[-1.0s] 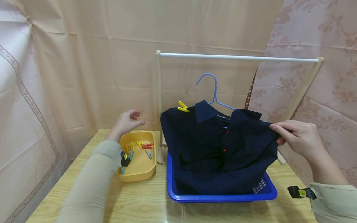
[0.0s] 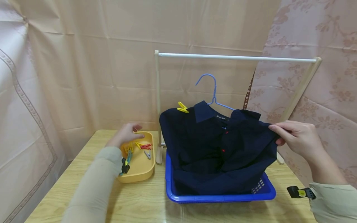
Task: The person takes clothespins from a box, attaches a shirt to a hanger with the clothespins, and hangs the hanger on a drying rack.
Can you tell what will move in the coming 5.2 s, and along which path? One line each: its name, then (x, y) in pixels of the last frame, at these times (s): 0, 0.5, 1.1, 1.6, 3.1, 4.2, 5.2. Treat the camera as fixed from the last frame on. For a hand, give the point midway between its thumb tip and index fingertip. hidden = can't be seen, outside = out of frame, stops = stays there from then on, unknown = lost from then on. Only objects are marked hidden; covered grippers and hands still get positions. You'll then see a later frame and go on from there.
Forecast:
yellow clothespin: (138, 145) (138, 145) (138, 145) (137, 145) hidden (136, 144) (137, 136)
left hand: (144, 132) (144, 138) (142, 143) (140, 146) (139, 151) (138, 144) (140, 135)

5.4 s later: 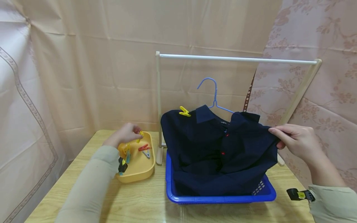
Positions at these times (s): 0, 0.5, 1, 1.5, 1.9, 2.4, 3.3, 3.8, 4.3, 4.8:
yellow clothespin: (140, 136) (142, 131) (142, 127) (143, 123) (144, 121) (148, 120) (156, 119) (163, 119) (170, 118) (178, 118)
left hand: (143, 135) (143, 131) (144, 126) (145, 122) (146, 120) (150, 119) (157, 119) (165, 117) (170, 117) (178, 117)

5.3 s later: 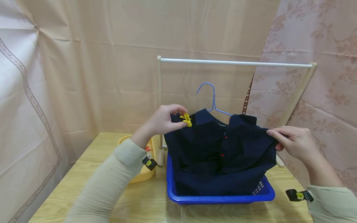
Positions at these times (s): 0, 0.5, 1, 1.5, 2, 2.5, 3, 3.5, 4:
yellow clothespin: (188, 120) (195, 119) (199, 119) (203, 121) (212, 118) (222, 118) (231, 120) (236, 121) (240, 123)
left hand: (187, 120) (195, 119) (198, 119) (202, 120) (210, 118) (221, 118) (229, 120) (234, 121) (238, 123)

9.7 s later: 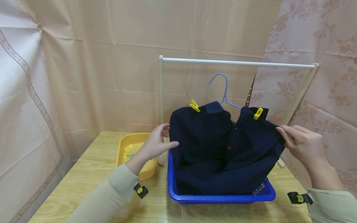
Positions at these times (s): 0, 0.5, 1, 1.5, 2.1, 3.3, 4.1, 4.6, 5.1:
navy shirt pinned on a blue hanger: (225, 147) (225, 147) (226, 147) (225, 147) (225, 147) (232, 146) (238, 147) (241, 147) (245, 149)
yellow clothespin: (258, 114) (259, 114) (260, 114) (260, 114) (260, 114) (266, 113) (269, 113) stops
blue plastic basket: (220, 184) (220, 184) (220, 184) (220, 184) (218, 184) (225, 185) (235, 186) (240, 186) (247, 187)
left hand: (174, 133) (171, 140) (171, 146) (171, 154) (171, 156) (178, 156) (187, 155) (191, 156) (198, 156)
right hand: (279, 130) (280, 131) (280, 131) (280, 132) (281, 132) (285, 131) (290, 131) (293, 132) (294, 132)

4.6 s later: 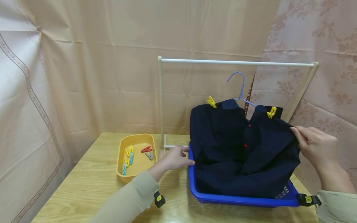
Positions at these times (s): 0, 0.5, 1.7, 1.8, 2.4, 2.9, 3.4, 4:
blue plastic basket: (243, 186) (250, 187) (257, 187) stops
left hand: (193, 156) (200, 156) (206, 156) (206, 156) (201, 152) (200, 146) (210, 144) (223, 163)

